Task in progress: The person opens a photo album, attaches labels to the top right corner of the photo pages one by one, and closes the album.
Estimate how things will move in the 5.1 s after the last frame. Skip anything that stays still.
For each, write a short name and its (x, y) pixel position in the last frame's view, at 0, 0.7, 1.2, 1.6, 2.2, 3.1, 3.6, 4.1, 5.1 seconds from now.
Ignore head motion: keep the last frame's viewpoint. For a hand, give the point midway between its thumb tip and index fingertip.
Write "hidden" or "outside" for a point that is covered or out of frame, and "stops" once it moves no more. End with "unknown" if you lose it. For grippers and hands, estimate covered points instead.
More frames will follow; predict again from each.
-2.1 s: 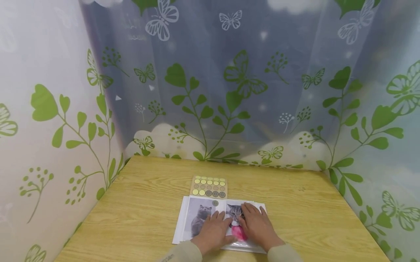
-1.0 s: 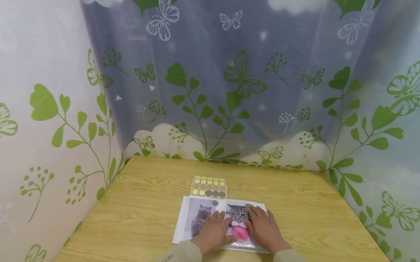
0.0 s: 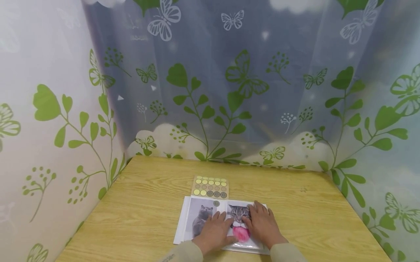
right hand: (244, 207) (241, 207) (241, 208) (242, 209) (246, 209) (248, 206) (252, 207) (254, 209) (254, 212)

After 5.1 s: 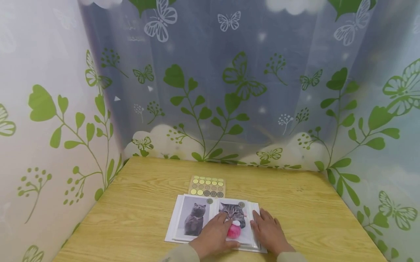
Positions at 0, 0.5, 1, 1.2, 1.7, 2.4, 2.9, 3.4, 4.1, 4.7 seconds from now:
left hand: (235, 226) (235, 226) (232, 225) (230, 223) (227, 219) (207, 207) (190, 212) (182, 220) (181, 226) (174, 223)

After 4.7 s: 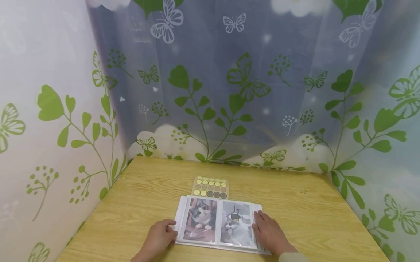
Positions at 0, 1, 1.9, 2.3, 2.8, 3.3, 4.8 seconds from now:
left hand: (178, 223) (183, 196) (193, 185) (194, 185) (195, 190) (197, 188) (203, 184)
right hand: (253, 214) (247, 204) (235, 193) (228, 191) (227, 193) (225, 192) (235, 190)

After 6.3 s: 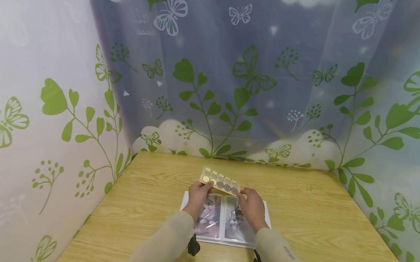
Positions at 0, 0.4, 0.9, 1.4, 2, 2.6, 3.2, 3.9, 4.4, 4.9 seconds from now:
left hand: (213, 181) (216, 183) (217, 185) (219, 187) (221, 189) (221, 189) (221, 190) (222, 188) stops
right hand: (238, 189) (238, 191) (230, 188) (223, 190) (222, 191) (224, 191) (223, 192) (225, 191) (226, 192) (229, 190)

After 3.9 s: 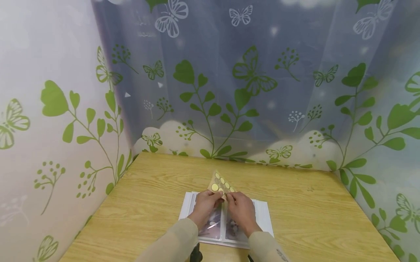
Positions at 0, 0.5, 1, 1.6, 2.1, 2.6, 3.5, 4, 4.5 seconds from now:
left hand: (223, 189) (222, 189) (219, 189) (214, 188) (207, 182) (205, 180) (203, 186) (209, 198) (209, 210)
right hand: (226, 192) (227, 193) (230, 191) (237, 187) (237, 192) (237, 192) (234, 193) stops

